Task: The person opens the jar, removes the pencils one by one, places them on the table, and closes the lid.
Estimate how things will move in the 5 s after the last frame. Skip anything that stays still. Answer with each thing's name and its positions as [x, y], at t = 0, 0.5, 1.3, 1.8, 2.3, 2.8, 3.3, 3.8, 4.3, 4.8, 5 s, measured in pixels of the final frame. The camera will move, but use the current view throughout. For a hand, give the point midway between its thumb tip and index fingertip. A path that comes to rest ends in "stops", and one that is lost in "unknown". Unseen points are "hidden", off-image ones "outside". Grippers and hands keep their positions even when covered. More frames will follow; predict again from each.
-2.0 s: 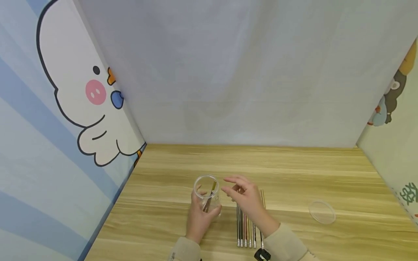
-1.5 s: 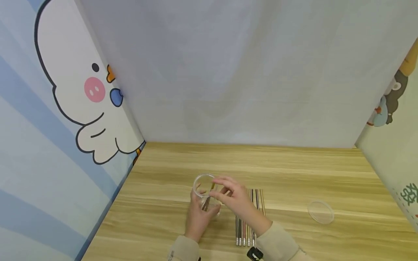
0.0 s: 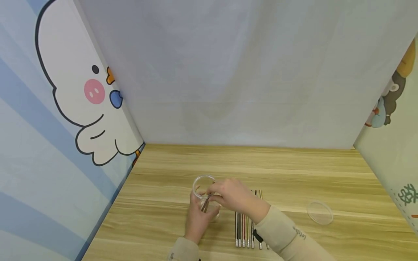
purple pencil: [206, 203] [207, 200] [217, 184] [248, 172] [265, 180] [280, 190] [280, 207] [275, 216] [273, 219] stops
right hand: [206, 193] [205, 189] [225, 168] [259, 154] [271, 154] [283, 161] [275, 174] [265, 180] [260, 184] stops

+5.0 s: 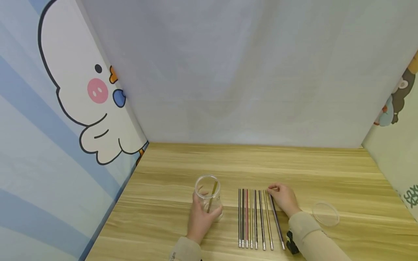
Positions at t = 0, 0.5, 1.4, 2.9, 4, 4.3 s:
right hand: [262, 186] [262, 187] [261, 187] [262, 184] [244, 183] [235, 184]

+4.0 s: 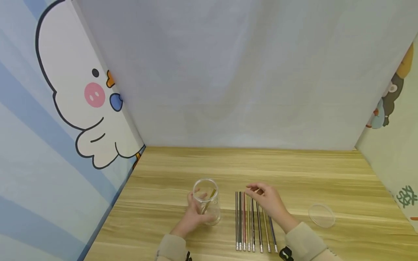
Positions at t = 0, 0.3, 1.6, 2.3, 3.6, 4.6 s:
yellow pencil: [209, 201] [209, 201] [209, 201] [209, 201] [208, 196] [239, 175]
right hand: [241, 185] [232, 187] [214, 186] [206, 190] [211, 185] [255, 160]

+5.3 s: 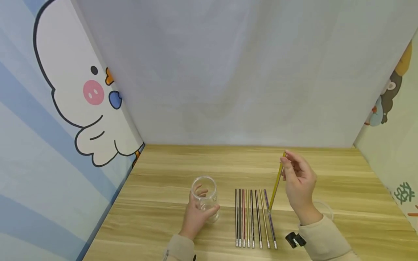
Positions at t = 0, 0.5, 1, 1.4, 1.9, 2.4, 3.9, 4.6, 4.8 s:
yellow pencil: [277, 183] [283, 198] [282, 213] [279, 215] stops
right hand: [275, 154] [273, 165] [270, 178] [267, 181] [263, 183] [262, 186] [271, 179] [300, 186] [310, 189]

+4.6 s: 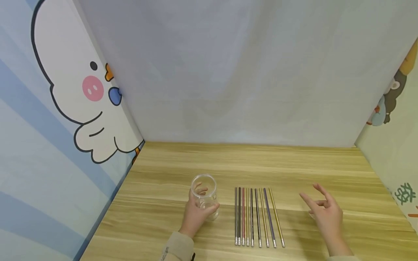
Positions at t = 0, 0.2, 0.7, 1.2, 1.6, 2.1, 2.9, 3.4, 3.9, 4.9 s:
translucent round jar lid: [320, 211] [320, 211] [321, 211] [320, 211] [320, 211] [316, 210] [299, 197] [285, 194] [266, 196] [231, 191]
right hand: [301, 186] [310, 188] [319, 201] [315, 204] [313, 206] [311, 203] [293, 195] [280, 191] [262, 194] [231, 189]

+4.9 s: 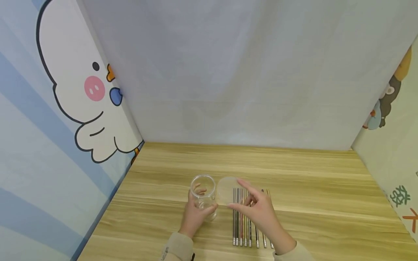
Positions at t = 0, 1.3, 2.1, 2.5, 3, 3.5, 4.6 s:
translucent round jar lid: [229, 191] [203, 184] stops
right hand: [229, 189] [202, 181] [200, 180] [201, 181] [203, 181] stops

